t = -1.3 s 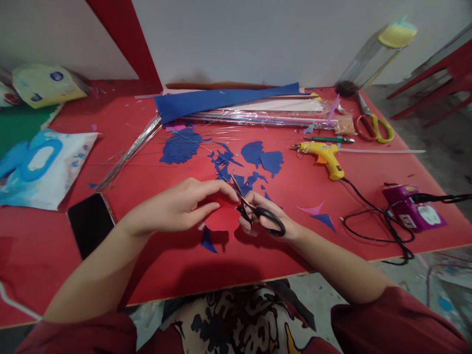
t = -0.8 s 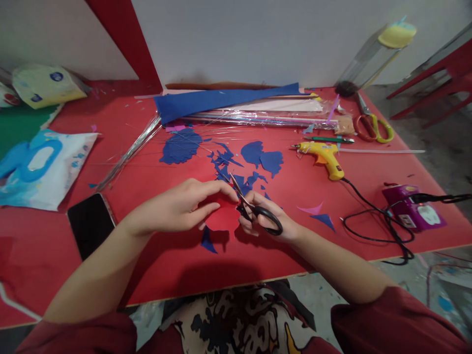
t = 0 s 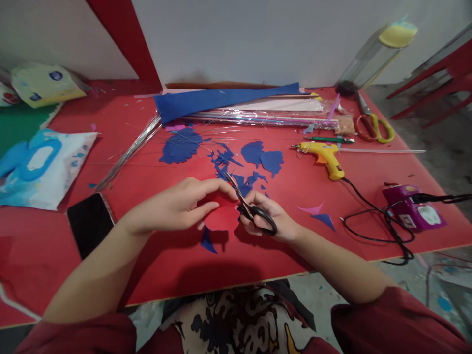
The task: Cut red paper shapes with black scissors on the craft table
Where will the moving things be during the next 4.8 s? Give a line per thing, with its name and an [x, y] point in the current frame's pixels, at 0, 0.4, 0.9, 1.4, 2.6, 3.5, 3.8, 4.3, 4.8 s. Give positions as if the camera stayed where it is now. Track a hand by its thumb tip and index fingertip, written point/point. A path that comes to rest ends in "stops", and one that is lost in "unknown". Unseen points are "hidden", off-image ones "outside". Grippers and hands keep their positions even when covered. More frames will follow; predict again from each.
black scissors: [247, 206] [252, 199] [246, 203] [242, 187] [255, 177] [252, 180] stops
red paper shape: [223, 213] [223, 221] [225, 231] [219, 213] [226, 195] stops
left hand: [218, 202]/[235, 203] [221, 206]/[228, 220] [225, 220]/[233, 235] [214, 202]/[223, 210] [216, 188]/[233, 189] [223, 189]/[230, 186] [221, 187]/[221, 186] [216, 185]/[211, 183] [219, 187]/[214, 188]
right hand: [255, 222]/[247, 211] [260, 214]/[249, 198] [230, 226]/[241, 199] [225, 203]/[239, 183] [238, 187]/[253, 174] [232, 193]/[248, 177] stops

